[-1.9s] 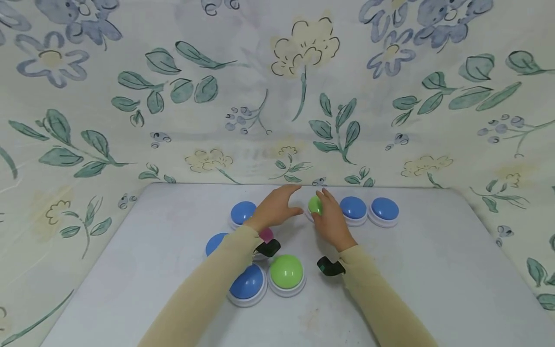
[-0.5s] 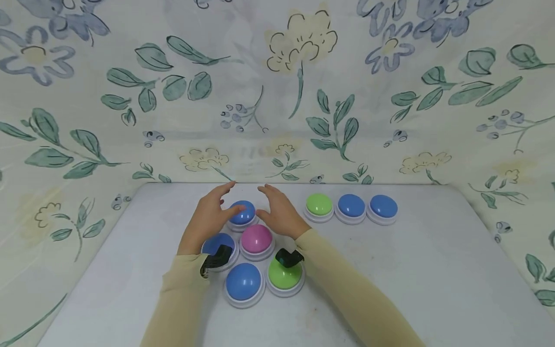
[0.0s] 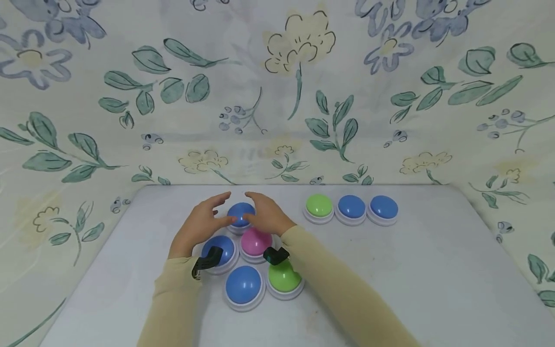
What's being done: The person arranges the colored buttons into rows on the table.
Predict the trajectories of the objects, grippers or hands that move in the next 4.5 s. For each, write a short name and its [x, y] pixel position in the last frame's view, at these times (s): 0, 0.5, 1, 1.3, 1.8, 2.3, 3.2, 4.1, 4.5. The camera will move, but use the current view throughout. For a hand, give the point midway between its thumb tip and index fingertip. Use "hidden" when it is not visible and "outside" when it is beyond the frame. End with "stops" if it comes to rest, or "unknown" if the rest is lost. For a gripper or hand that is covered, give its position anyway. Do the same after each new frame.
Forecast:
blue button with white base: [241, 216] [241, 216] [239, 216] [239, 217] [240, 217] [240, 214] [253, 209] [269, 203] [273, 204]
left hand: [220, 205] [224, 212] [223, 213] [224, 214] [223, 213] [223, 210] [236, 205] [252, 201] [258, 202]

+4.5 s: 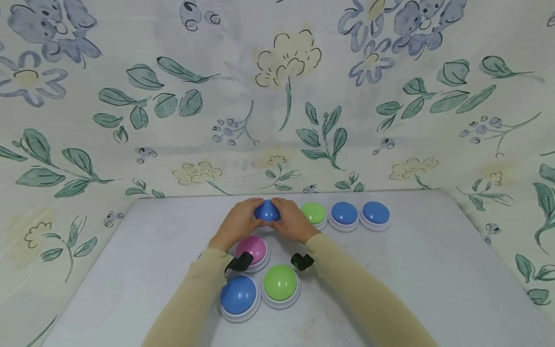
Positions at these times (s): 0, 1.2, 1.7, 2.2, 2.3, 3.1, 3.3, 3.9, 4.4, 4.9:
blue button with white base: [267, 212] [276, 215] [278, 215] stops
left hand: [252, 211] [261, 214] [265, 214] [263, 212] [261, 212] [256, 246] [257, 257] [262, 278] stops
right hand: [257, 210] [266, 211] [268, 211] [270, 210] [270, 210] [278, 239] [279, 250] [274, 271] [271, 279] [271, 279]

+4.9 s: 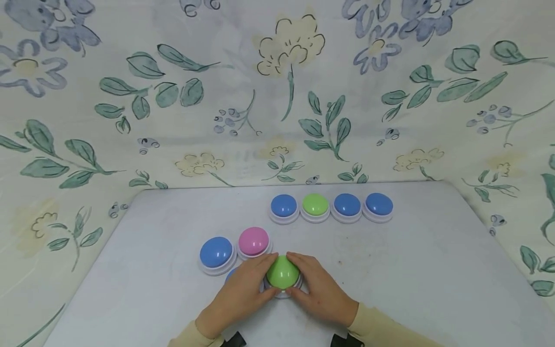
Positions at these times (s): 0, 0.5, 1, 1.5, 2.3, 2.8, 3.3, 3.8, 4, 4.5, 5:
green button with white base: [283, 275] [284, 273] [289, 266] [304, 260] [334, 255] [347, 247] [362, 241] [374, 239] [379, 238] [386, 236] [392, 236]
left hand: [265, 270] [266, 268] [270, 262] [287, 254] [315, 249] [327, 242] [342, 236] [355, 235] [359, 233] [367, 232] [370, 233]
right hand: [273, 269] [273, 267] [278, 261] [293, 255] [322, 251] [334, 244] [348, 238] [359, 236] [364, 234] [372, 233] [377, 234]

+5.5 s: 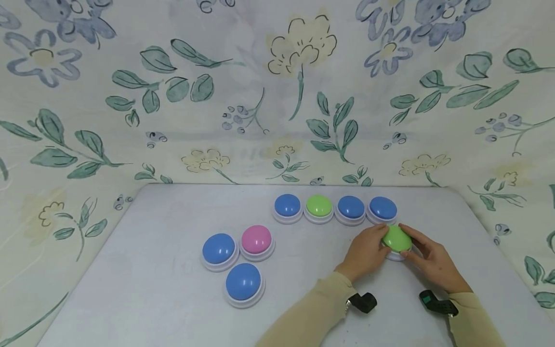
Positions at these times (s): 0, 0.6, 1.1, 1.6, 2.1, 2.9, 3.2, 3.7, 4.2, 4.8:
left hand: [373, 236] [373, 236] [372, 233] [351, 226] [318, 222] [246, 234] [229, 244] [218, 262] [224, 279] [228, 282]
right hand: [383, 237] [387, 236] [392, 232] [392, 228] [368, 233] [301, 246] [282, 252] [253, 263] [235, 276] [229, 280]

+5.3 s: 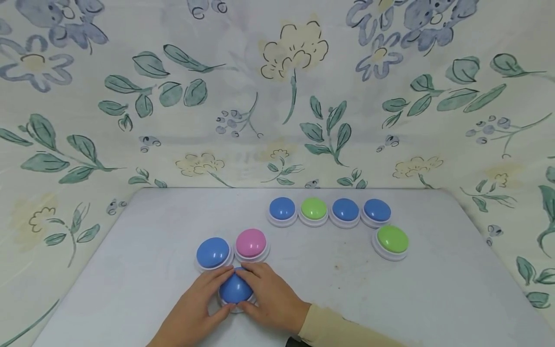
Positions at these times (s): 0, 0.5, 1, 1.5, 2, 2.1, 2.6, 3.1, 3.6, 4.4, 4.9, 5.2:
blue button with white base: [236, 289] [243, 287] [257, 278] [280, 269] [302, 262] [305, 261] [320, 252] [334, 247] [346, 242] [354, 240] stops
left hand: [223, 285] [229, 282] [243, 274] [265, 266] [286, 259] [290, 258] [305, 248] [317, 242] [329, 237] [337, 235] stops
right hand: [225, 283] [230, 281] [244, 273] [267, 266] [288, 260] [292, 258] [306, 250] [319, 244] [331, 240] [340, 237] stops

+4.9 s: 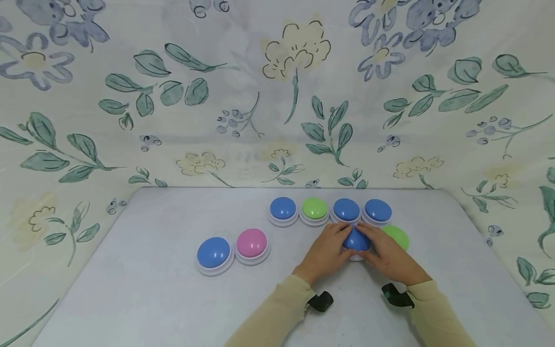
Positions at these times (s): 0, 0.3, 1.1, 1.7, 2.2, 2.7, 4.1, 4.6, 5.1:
left hand: [338, 236] [338, 236] [340, 238] [324, 229] [288, 223] [256, 223] [234, 235] [236, 240] [238, 240]
right hand: [342, 238] [343, 237] [344, 237] [339, 232] [305, 232] [276, 233] [240, 237] stops

